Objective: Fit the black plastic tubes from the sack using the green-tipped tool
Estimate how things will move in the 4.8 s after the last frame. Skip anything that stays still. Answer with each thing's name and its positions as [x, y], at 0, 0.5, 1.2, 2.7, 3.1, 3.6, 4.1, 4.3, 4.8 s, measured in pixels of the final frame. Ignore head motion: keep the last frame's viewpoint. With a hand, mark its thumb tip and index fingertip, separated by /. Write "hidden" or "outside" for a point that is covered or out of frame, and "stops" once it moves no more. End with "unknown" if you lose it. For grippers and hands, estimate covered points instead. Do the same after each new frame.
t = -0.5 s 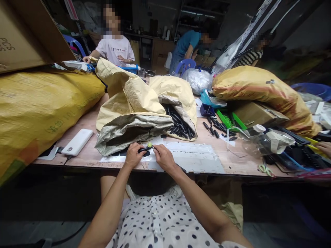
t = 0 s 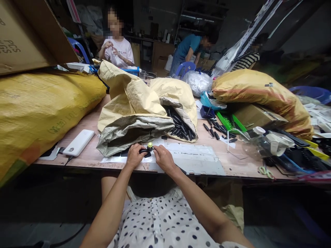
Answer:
green-tipped mallet with black handle: [167, 158] [163, 156] [167, 149] stops
left hand: [144, 152]/[146, 150] [144, 152]/[144, 150] [145, 154]/[146, 153] [132, 129]/[131, 125] [131, 127]/[130, 125] unknown
right hand: [153, 150]/[150, 147] [151, 148]/[147, 146] [157, 144]/[154, 141] [156, 145]/[154, 142] [156, 145]/[154, 141] [156, 145]/[154, 142] [157, 145]/[154, 141] [157, 145]/[154, 141] [158, 143]/[155, 139]

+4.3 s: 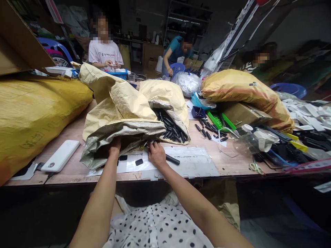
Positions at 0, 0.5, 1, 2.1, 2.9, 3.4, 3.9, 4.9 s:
green-tipped mallet with black handle: [162, 154] [162, 153] [162, 164] [159, 166] [159, 174] [162, 171] [167, 169] [159, 189]
left hand: [119, 134]/[121, 133] [140, 159]/[142, 155] [140, 159]/[141, 155] [141, 158]/[141, 157] [140, 158]/[141, 156] [138, 165]/[140, 163] [142, 195]/[143, 192] [138, 173]/[143, 162]
right hand: [150, 150]/[148, 146] [152, 148]/[148, 144] [149, 157]/[145, 153] [145, 159]/[141, 155] [146, 157]/[148, 165] [151, 156]/[148, 157] [156, 154]/[150, 151] [145, 174]/[141, 180]

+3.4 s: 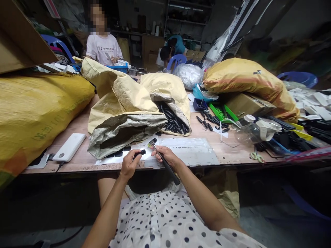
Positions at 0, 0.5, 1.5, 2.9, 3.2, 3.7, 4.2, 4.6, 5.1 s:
green-tipped mallet with black handle: [164, 161] [169, 159] [161, 176] [165, 152] [166, 152] [164, 156] [162, 159] [160, 161] [163, 154]
black plastic tube: hidden hidden hidden hidden [137, 142] [142, 147] stops
left hand: [141, 155]/[143, 154] [146, 183]/[146, 181] [141, 161]/[146, 152] unknown
right hand: [153, 147]/[150, 148] [158, 146]/[153, 142] [148, 163]/[144, 168] [159, 154]/[159, 152] [159, 153]/[159, 152] [160, 158]/[157, 152] [158, 159]/[154, 151] [156, 161]/[152, 153] [159, 153]/[156, 147]

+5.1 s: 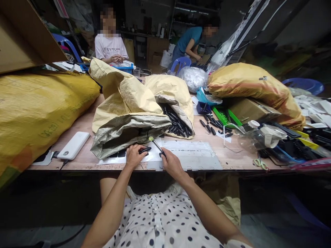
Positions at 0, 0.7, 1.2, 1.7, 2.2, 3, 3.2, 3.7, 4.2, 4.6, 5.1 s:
green-tipped mallet with black handle: [165, 156] [166, 152] [166, 152] [166, 152] [166, 152] [166, 153] [164, 158] [164, 160] [161, 160] [161, 160] [165, 148]
black plastic tube: [144, 149] [153, 168] hidden hidden hidden hidden hidden hidden hidden hidden hidden
left hand: [145, 152]/[146, 150] [152, 169]/[155, 167] [143, 183]/[146, 180] [157, 181]/[157, 184] [142, 130]/[138, 130] [143, 151]/[144, 148] stops
right hand: [161, 155]/[158, 148] [163, 151]/[161, 147] [164, 151]/[161, 147] [164, 152]/[161, 147] [163, 152]/[161, 147] [164, 153]/[159, 147] [162, 157]/[157, 151] [164, 159]/[157, 152] [160, 159]/[153, 153] [160, 159]/[153, 152] [162, 146]/[157, 142]

